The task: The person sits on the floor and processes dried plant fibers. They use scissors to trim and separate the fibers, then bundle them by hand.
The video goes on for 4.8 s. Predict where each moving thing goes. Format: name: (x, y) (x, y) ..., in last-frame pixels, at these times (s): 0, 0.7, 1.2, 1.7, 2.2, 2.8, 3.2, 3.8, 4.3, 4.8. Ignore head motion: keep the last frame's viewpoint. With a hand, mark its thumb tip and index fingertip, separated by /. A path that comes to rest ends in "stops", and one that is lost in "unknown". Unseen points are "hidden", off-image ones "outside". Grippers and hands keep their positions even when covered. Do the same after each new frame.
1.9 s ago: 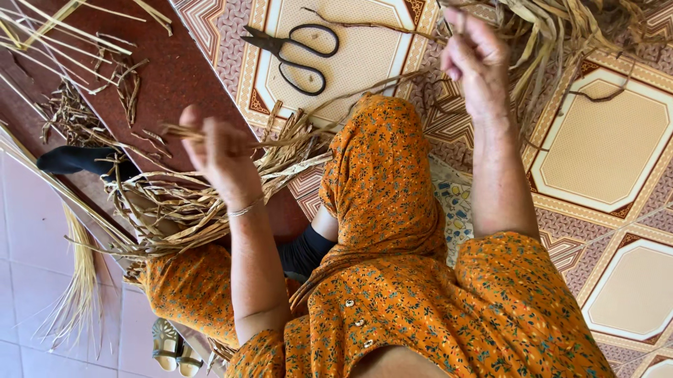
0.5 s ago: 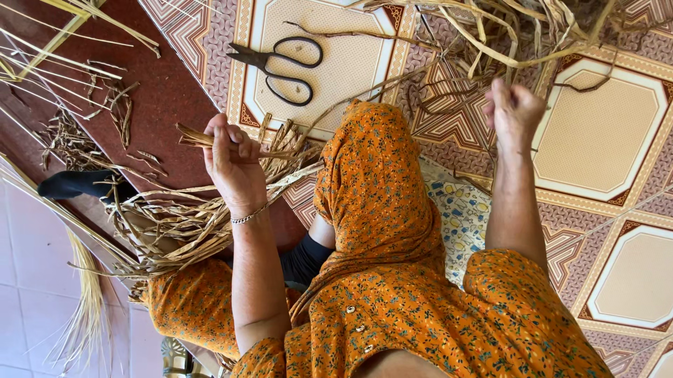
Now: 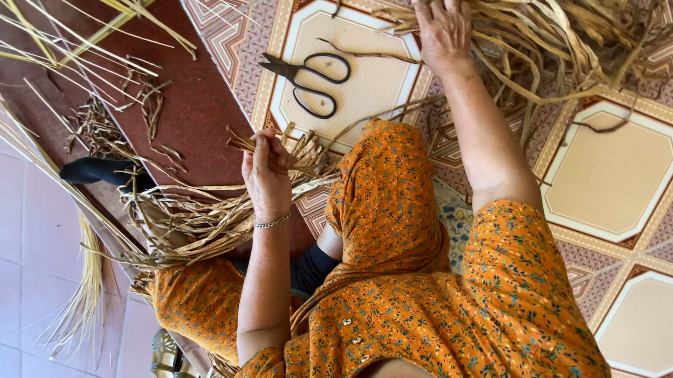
bundle of dried fiber strips: (268, 150) (303, 129) (303, 130) (314, 147) (336, 137) (339, 140) (339, 146) (341, 131) (342, 143) (344, 144)
left hand: (259, 139)/(269, 136) (300, 127)/(311, 130) (290, 131)/(303, 124) (285, 136)/(299, 129) (327, 123)/(330, 112) (319, 124)/(327, 119) (326, 121)/(332, 109) (324, 114)/(335, 102) (320, 116)/(328, 113) (325, 120)/(333, 116)
right hand: (432, 31)/outside (323, 126)/(323, 118) (300, 130)/(297, 124) (430, 55)/(427, 46) (348, 106)/(348, 109) (423, 59)/(435, 57) (403, 43)/(407, 44) (371, 130)/(361, 118) (414, 57)/(424, 55) (423, 13)/(422, 18)

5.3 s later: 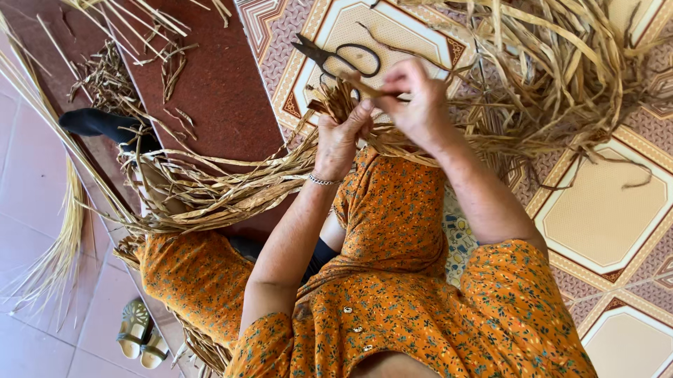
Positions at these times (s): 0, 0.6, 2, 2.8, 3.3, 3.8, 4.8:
bundle of dried fiber strips: (368, 128) (363, 116) (239, 137) (279, 138) (329, 118) (324, 127) (300, 115)
left hand: (365, 104)/(359, 80) (285, 89)/(305, 89) (150, 116)/(172, 107) (240, 111)/(241, 95) (326, 95)/(331, 84) (302, 93)/(314, 95) (282, 86)/(297, 79)
right hand: (372, 92)/(387, 74) (456, 116)/(459, 113) (466, 19)/(469, 9) (411, 28)/(418, 30) (336, 94)/(347, 83) outside (343, 142)/(332, 64)

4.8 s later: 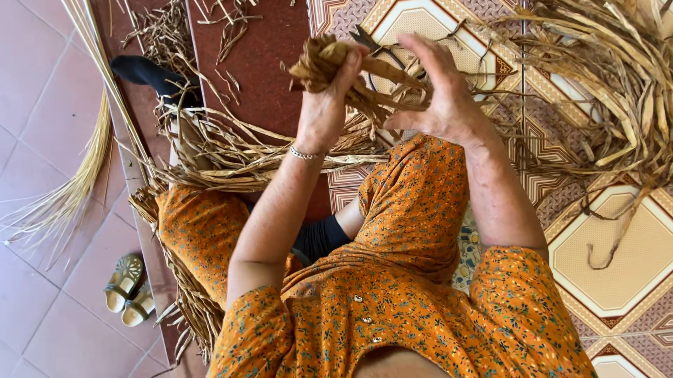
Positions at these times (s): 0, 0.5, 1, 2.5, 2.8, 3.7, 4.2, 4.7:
black metal scissors: (379, 50) (379, 50) (379, 50) (379, 50) (394, 49) (295, 129) (267, 166) (302, 128)
bundle of dried fiber strips: (357, 89) (348, 41) (173, 111) (240, 167) (235, 176) (242, 175) (245, 175) (232, 175)
right hand: (388, 128)/(401, 49) (342, 83)/(329, 49) (330, 59)/(343, 41) (343, 56)/(343, 48) (406, 72)/(409, 55) (309, 154)/(300, 117) (274, 189)/(261, 147) (306, 133)/(294, 126)

